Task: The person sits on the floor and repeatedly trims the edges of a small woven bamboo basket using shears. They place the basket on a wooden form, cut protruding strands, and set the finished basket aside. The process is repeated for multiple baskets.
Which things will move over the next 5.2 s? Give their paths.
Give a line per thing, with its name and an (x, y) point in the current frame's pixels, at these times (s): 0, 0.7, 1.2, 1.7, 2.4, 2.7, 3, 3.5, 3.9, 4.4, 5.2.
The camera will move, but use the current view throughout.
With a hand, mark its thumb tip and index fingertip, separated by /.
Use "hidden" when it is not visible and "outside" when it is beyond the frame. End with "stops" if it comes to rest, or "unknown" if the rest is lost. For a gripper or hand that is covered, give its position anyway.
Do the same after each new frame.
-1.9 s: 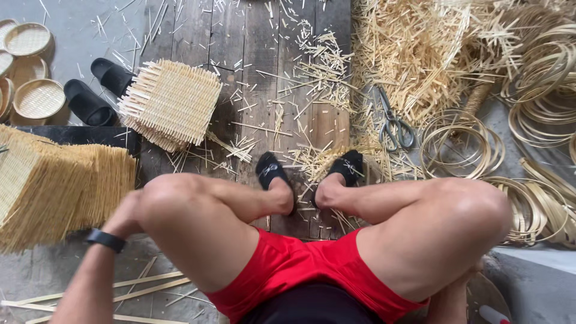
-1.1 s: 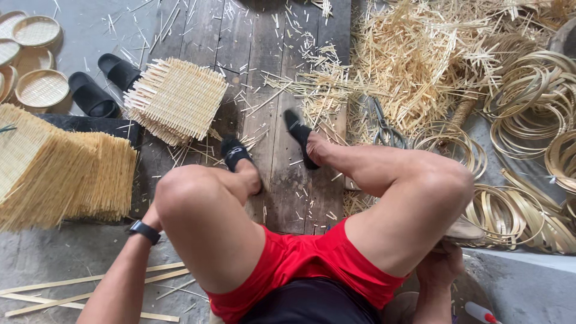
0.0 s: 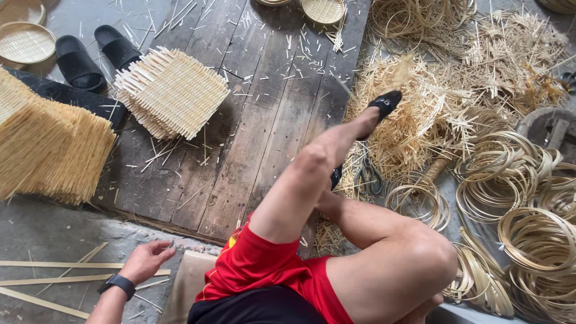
round wooden form: hidden (337, 151) (300, 175) hidden hidden hidden hidden hidden hidden hidden hidden
woven bamboo mat: (176, 91) (190, 89) (157, 107) (293, 154) (292, 172) (289, 174) (290, 174) (277, 172) (284, 169) (290, 157) (290, 157)
bamboo hoop: hidden hidden hidden (381, 146) (381, 146) (381, 146) (381, 146) (381, 146) (417, 176) (451, 145) (328, 128)
left hand: (179, 248)/(172, 241) (223, 118)/(205, 97) (145, 106)/(148, 99) (280, 181)/(292, 170) (270, 161)/(267, 156) (269, 163)/(265, 159) (279, 194)/(294, 174) (267, 200)/(284, 179) (279, 189)/(288, 167) (334, 165)/(340, 148) (305, 115)/(309, 135)
right hand: (424, 256)/(420, 237) (345, 159)/(341, 149) (319, 177)/(311, 181) (327, 159)/(319, 160) (311, 176)/(313, 175) (311, 178)/(312, 178) (311, 181)/(314, 183) (351, 204)/(358, 205) (377, 234)/(380, 232) (412, 193)/(417, 188) (325, 126)/(327, 124)

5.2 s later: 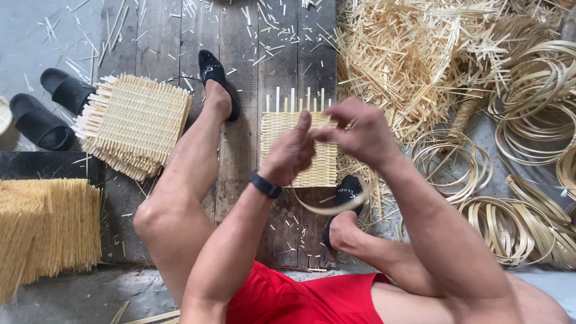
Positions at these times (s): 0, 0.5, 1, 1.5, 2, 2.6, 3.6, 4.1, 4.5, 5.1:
woven bamboo mat: (299, 149) (299, 149) (299, 149) (299, 149) (299, 149) (299, 149) (290, 141) (283, 149) (282, 152) (279, 137)
bamboo hoop: (329, 176) (303, 151) (289, 131) (282, 120) (287, 124) (261, 113) (243, 62) (248, 41) (265, 72) hidden
metal shears: (374, 146) (374, 146) (374, 146) (374, 146) (374, 146) (374, 146) (374, 146) (374, 146) (374, 146) (363, 133)
left hand: (296, 111)/(307, 135) (287, 111)/(280, 125) (253, 104)/(257, 121) (262, 127)/(259, 123) (263, 140)/(257, 137) (258, 144)/(253, 141) (279, 111)/(279, 110) (278, 111)/(277, 113) (281, 118)/(278, 115) (266, 168)/(271, 161)
right hand: (326, 125)/(327, 118) (346, 116)/(335, 132) (348, 108)/(330, 126) (322, 135)/(324, 128) (317, 140)/(320, 135) (312, 141)/(317, 135) (266, 165)/(259, 140) (276, 111)/(276, 111) (297, 93)/(292, 97) (364, 149)/(372, 139)

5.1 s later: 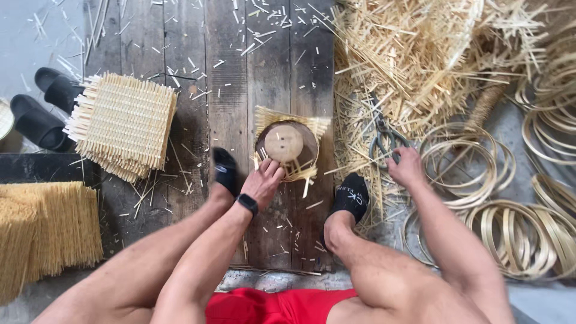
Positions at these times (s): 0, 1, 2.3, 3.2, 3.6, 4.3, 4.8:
round wooden form: (285, 144) (296, 150) (305, 159) (303, 158) stops
woven bamboo mat: (290, 142) (298, 150) (299, 158) (297, 156) (299, 152) stops
metal shears: (383, 133) (354, 162) (341, 150) (340, 148) (341, 144) (348, 141) (337, 142)
left hand: (276, 178)/(280, 171) (314, 164)/(284, 132) (315, 173)/(304, 135) (305, 180)/(309, 141) (314, 172)/(293, 135) (313, 169)/(292, 130) (313, 169)/(307, 134)
right hand: (384, 155)/(393, 144) (351, 174)/(370, 161) (352, 155)/(364, 148) (358, 154)/(365, 146) (356, 150)/(366, 145) stops

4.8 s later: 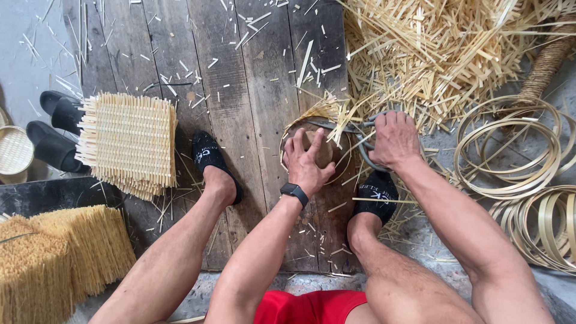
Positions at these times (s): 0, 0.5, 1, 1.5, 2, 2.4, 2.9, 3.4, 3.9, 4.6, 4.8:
round wooden form: (318, 151) (317, 153) (316, 156) (315, 152) (320, 161) (323, 163) (321, 159) (321, 147) (337, 135) (361, 167) (352, 168)
woven bamboo mat: (318, 150) (316, 153) (314, 156) (315, 152) (320, 158) (323, 161) (322, 159) (321, 148) (328, 127) (275, 97) outside
bamboo hoop: hidden hidden hidden hidden hidden hidden hidden hidden (328, 126) (275, 97) outside
metal shears: (356, 131) (364, 131) (367, 135) (383, 135) (405, 121) stops
left hand: (332, 166)/(321, 129) (326, 174)/(326, 133) (317, 179)/(337, 148) (320, 148)/(292, 108) (328, 117)/(320, 115) (333, 115)/(326, 113) (297, 142)/(291, 139) (306, 164)/(311, 163) (318, 146)/(311, 129) (236, 88)/(240, 88) (177, 8)/(206, 9)
right hand: (380, 136)/(391, 130) (384, 139)/(392, 133) (390, 135)/(393, 137) (392, 134)/(405, 140) (367, 154)/(381, 142) (346, 149)/(352, 146) (347, 153)/(348, 152) (342, 161)/(341, 168) (332, 151)/(335, 141) (381, 166)/(360, 166) (373, 171)/(355, 164)

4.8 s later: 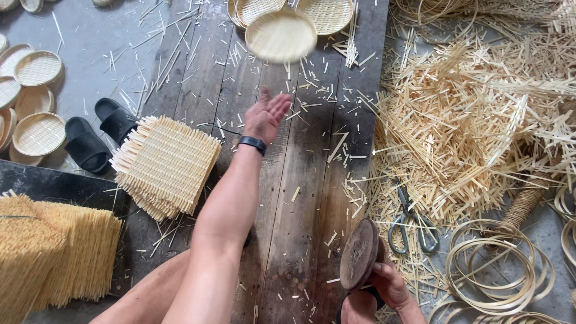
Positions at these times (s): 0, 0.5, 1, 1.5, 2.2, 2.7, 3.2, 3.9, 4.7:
round wooden form: (359, 254) (338, 240) (314, 226) (317, 223) (320, 222) hidden hidden hidden hidden
woven bamboo mat: (281, 36) outside stops
bamboo hoop: (281, 36) outside stops
woven bamboo mat: (169, 163) (169, 163) (165, 165) (163, 168) (157, 170) (327, 228) (321, 225) (324, 229) (324, 229)
bamboo hoop: hidden hidden (491, 280) (491, 280) (491, 280) (491, 280) (491, 280) (489, 285) (541, 286)
left hand: (265, 91)/(282, 97) (313, 214)/(316, 217) (213, 188)/(193, 172) (223, 225)/(230, 215) (218, 227)/(240, 215) (307, 269)/(322, 248) (291, 222)/(286, 215) (261, 197)/(251, 185) (302, 192)/(299, 182)
right hand: (379, 262)/(361, 250) (367, 233)/(344, 227) (342, 238)/(341, 243) (347, 238)/(344, 239) (352, 233)/(348, 234) (351, 228)/(351, 224) (345, 229)/(350, 225) (456, 300)/(460, 295) (558, 296)/(550, 285)

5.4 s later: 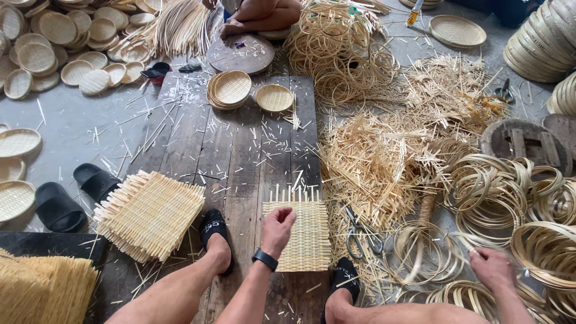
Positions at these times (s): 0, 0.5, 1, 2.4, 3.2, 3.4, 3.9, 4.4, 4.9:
bamboo hoop: (472, 245) (475, 275) (397, 268) (306, 229) (297, 232) (294, 232) (289, 238) (288, 241) (287, 243)
left hand: (296, 214)/(293, 209) (361, 265)/(357, 252) (361, 228)/(365, 225) (274, 201)/(271, 215) (263, 210)/(270, 221) (262, 215)/(267, 221) (264, 233)/(261, 231) (264, 237)/(259, 234) (264, 238)/(259, 234)
right hand: (465, 249)/(469, 244) (497, 260)/(496, 260) (377, 228)/(378, 220) (332, 201)/(344, 220) (329, 206)/(327, 220) (323, 219)/(322, 220) (312, 234)/(314, 226) stops

